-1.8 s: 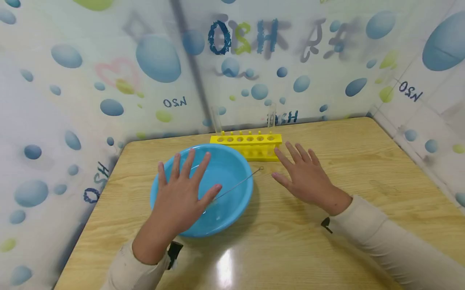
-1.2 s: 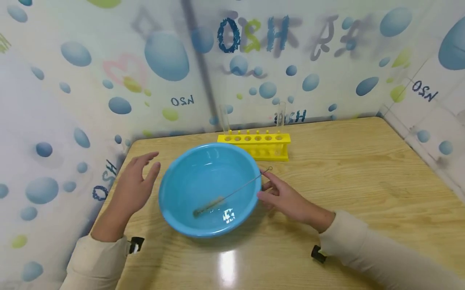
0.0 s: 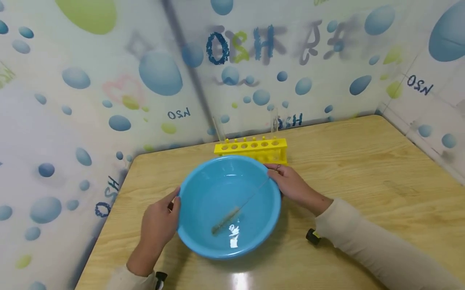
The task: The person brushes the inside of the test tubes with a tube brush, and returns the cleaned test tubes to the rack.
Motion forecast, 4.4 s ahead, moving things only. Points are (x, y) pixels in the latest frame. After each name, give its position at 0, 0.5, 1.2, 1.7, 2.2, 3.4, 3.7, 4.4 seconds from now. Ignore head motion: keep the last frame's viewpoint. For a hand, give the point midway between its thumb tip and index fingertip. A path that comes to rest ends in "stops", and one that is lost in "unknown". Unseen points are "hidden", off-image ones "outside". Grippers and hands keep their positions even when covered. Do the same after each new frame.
blue plastic basin: (229, 207) (249, 210) (257, 209) stops
wire test tube brush: (246, 202) (246, 202) (282, 193) (281, 195) (281, 196) (267, 177) (261, 166) (261, 158)
clear glass test tube: (219, 132) (219, 132) (219, 132) (220, 133) (217, 127) (205, 191) (203, 194) (204, 196)
left hand: (175, 192) (191, 200) (205, 164) (220, 127) (217, 124) (225, 185) stops
right hand: (261, 167) (281, 166) (294, 165) (295, 172) (296, 172) (317, 153) (327, 144) (335, 140)

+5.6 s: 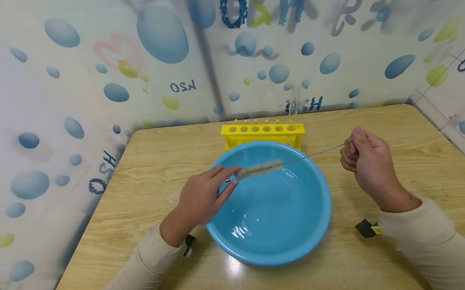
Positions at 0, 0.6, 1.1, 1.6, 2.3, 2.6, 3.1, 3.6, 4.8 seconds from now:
wire test tube brush: (295, 160) (284, 166) (275, 168) (271, 172) (261, 175) (258, 177) (254, 181) (248, 189) (245, 191)
clear glass test tube: (205, 187) (205, 187) (204, 188) (204, 188) (205, 187) (206, 187) (213, 190) (223, 194) (224, 193)
left hand: (235, 178) (235, 179) (235, 180) (236, 181) (237, 182) (239, 183) (248, 183) (260, 190) (260, 190)
right hand: (350, 141) (334, 149) (327, 154) (322, 157) (313, 164) (309, 167) (303, 171) (294, 181) (291, 188)

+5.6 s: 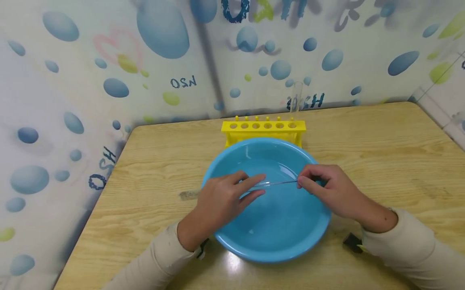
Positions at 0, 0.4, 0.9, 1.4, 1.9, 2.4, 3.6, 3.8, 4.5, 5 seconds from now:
right hand: (294, 183) (294, 183) (291, 184) (293, 185) (293, 185) (291, 190) (289, 191) (288, 190) (293, 187) (295, 186)

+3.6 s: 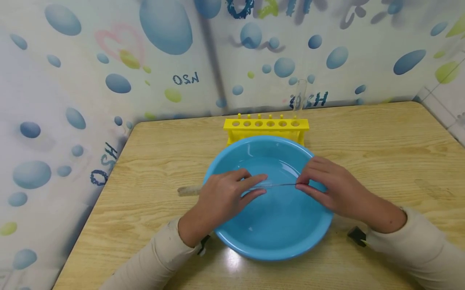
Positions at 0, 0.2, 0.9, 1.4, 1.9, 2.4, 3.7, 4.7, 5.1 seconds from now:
wire test tube brush: (243, 188) (243, 188) (245, 186) (246, 187) (245, 190) (247, 189) (250, 187) (253, 185) (255, 185)
right hand: (292, 190) (291, 189) (296, 186) (298, 185) (301, 199) (305, 196) (312, 192) (317, 187) (319, 185)

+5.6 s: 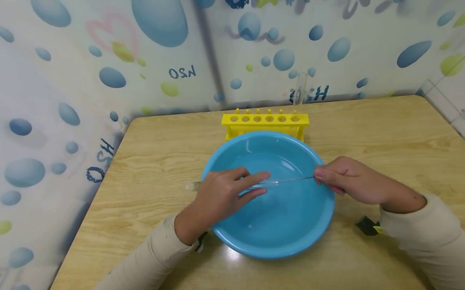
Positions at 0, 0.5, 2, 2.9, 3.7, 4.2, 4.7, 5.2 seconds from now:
wire test tube brush: (256, 183) (259, 182) (272, 182) (291, 182) (303, 185) (301, 180) (295, 181) (285, 184)
right hand: (319, 182) (323, 181) (338, 183) (363, 185) (378, 190) (369, 188) (359, 185) (349, 191)

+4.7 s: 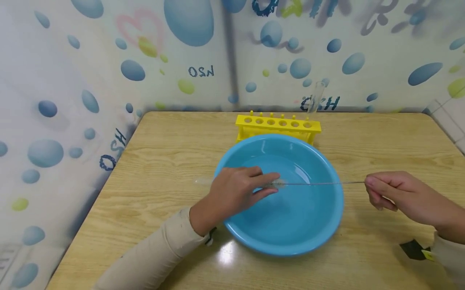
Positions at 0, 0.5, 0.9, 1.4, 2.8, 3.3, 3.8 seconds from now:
wire test tube brush: (307, 184) (297, 185) (283, 185) (269, 184) (257, 178) stops
right hand: (371, 191) (361, 196) (347, 194) (328, 194) (311, 178) stops

